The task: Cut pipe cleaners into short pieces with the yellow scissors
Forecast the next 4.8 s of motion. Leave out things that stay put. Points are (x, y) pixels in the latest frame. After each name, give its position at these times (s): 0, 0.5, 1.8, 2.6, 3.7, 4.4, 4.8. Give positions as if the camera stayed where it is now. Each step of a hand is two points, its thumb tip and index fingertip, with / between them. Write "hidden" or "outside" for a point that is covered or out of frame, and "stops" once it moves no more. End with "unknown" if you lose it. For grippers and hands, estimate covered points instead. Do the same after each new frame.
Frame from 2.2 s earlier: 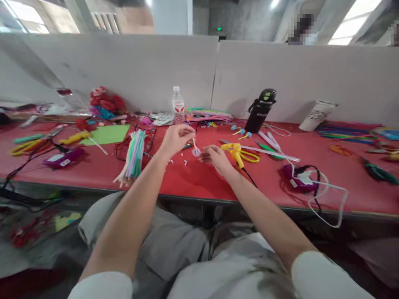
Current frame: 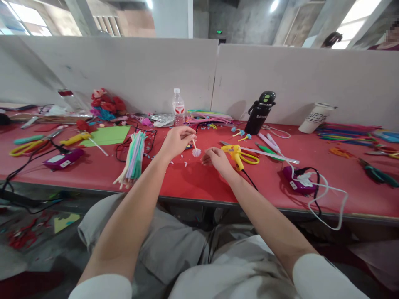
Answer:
pink pipe cleaner lollipop: (196, 151) (194, 152) (192, 154) (191, 152) (188, 146) (155, 125) (165, 132)
yellow hot glue gun: (234, 152) (234, 152) (214, 157) (214, 156) (229, 150) stops
left hand: (197, 136)/(197, 134) (196, 137)/(195, 136) (193, 140)/(192, 137) (191, 138)/(191, 136) (185, 129)/(184, 127) (143, 103)/(138, 102) (158, 113)/(155, 110)
right hand: (204, 151)/(206, 155) (233, 160)/(244, 164) (208, 162)/(208, 165) (207, 163)/(205, 161) (196, 167)/(200, 160) (196, 149)/(194, 148) (164, 166)/(168, 166)

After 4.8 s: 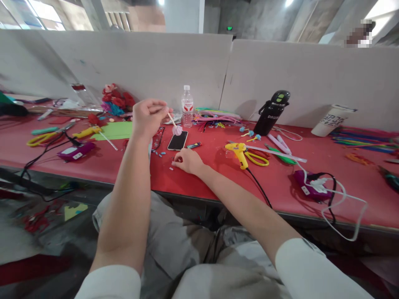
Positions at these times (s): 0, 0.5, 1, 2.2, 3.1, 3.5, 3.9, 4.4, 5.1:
pink pipe cleaner lollipop: (176, 128) (183, 141) (198, 160) (198, 146) (201, 146) (201, 146) (202, 144) (205, 143) (206, 141)
short pink pipe cleaner piece: (173, 163) (198, 149) (207, 145) (209, 143) (206, 146) hidden hidden hidden hidden
left hand: (170, 108)/(167, 105) (185, 123)/(185, 121) (207, 144)/(207, 145) (200, 128)/(199, 127) (203, 130)/(203, 128) (205, 131)/(204, 129) (202, 127)/(201, 125) (204, 133)/(203, 124) (206, 135)/(207, 129)
right hand: (172, 163)/(176, 163) (198, 149)/(200, 155) (208, 145)/(208, 151) (213, 142)/(213, 151) (207, 145)/(208, 153) (205, 146)/(207, 155) (212, 141)/(211, 147) (210, 144)/(208, 147) (213, 144)/(213, 145)

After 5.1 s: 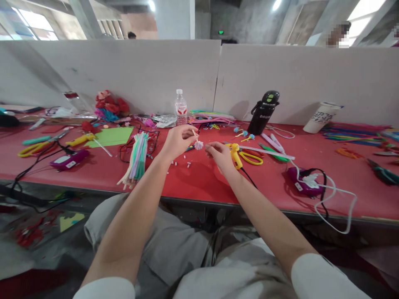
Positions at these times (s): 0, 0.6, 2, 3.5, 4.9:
yellow hot glue gun: (234, 151) (234, 151) (234, 151) (226, 153) (225, 154)
right hand: (206, 146)/(206, 148) (204, 148)/(204, 151) (203, 151)/(207, 158) (217, 158)/(218, 161) (216, 159)/(219, 164)

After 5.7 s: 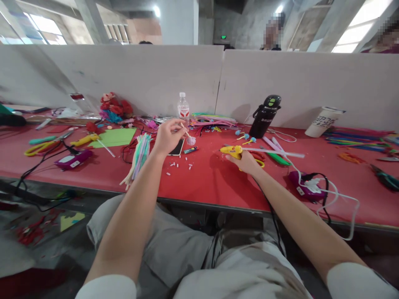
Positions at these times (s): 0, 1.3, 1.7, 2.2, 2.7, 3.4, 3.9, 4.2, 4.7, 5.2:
pink pipe cleaner lollipop: (190, 140) (188, 146) (199, 159) (204, 164) (203, 166) (201, 153) (203, 151) stops
short pink pipe cleaner piece: hidden (200, 157) (207, 148) stops
left hand: (187, 129)/(186, 123) (188, 136)/(190, 128) (201, 149)/(204, 145) (207, 151)/(208, 153) (207, 151)/(208, 154) (199, 138)/(200, 139) (199, 137)/(201, 138) (201, 138)/(202, 139) stops
right hand: (226, 157)/(231, 157) (200, 156)/(198, 154) (209, 149)/(209, 148) (208, 149)/(207, 150) (208, 151)/(208, 155) (211, 148)/(214, 155) stops

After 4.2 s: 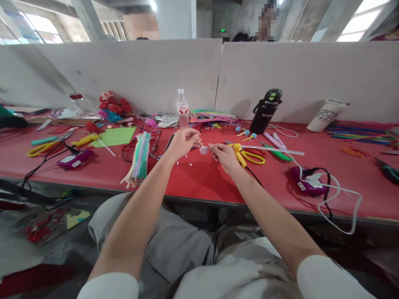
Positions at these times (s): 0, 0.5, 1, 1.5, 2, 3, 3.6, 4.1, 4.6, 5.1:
right hand: (210, 144)/(213, 153) (210, 144)/(213, 153) (208, 145)/(212, 153) (208, 144)/(215, 154) (209, 150)/(207, 151) (208, 153)/(206, 153) (207, 151)/(207, 152) (207, 150)/(208, 151) (204, 149)/(209, 151) (210, 150)/(210, 154)

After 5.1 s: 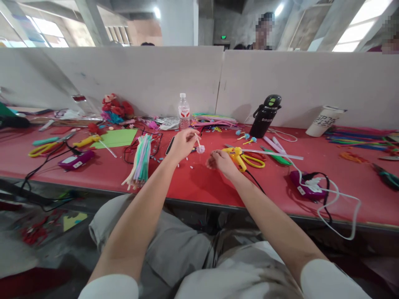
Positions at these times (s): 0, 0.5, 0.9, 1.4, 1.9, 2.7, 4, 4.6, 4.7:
pink pipe cleaner lollipop: (200, 148) (200, 149) (197, 152) (200, 154) (201, 154) (196, 148) (193, 145) (198, 157) (200, 160)
yellow hot glue gun: (237, 154) (236, 154) (228, 152) (225, 156) (225, 156) (225, 157) (231, 153) stops
short pink pipe cleaner piece: (191, 167) (191, 167) (191, 167) (191, 167) (191, 167) (191, 167) (190, 168) (207, 150) (207, 150)
left hand: (198, 137)/(200, 135) (198, 138)/(201, 135) (199, 141)/(199, 138) (200, 143)/(201, 140) (201, 142)/(202, 139) (193, 136)/(194, 134) (190, 133)/(190, 130) (200, 144)/(200, 142) (204, 147)/(204, 146)
right hand: (211, 153)/(211, 156) (238, 166)/(247, 165) (223, 158)/(224, 157) (220, 162)/(221, 166) (220, 163)/(221, 165) (219, 162)/(217, 162) (192, 167)/(192, 168) (210, 151)/(208, 150) (209, 150)/(207, 149)

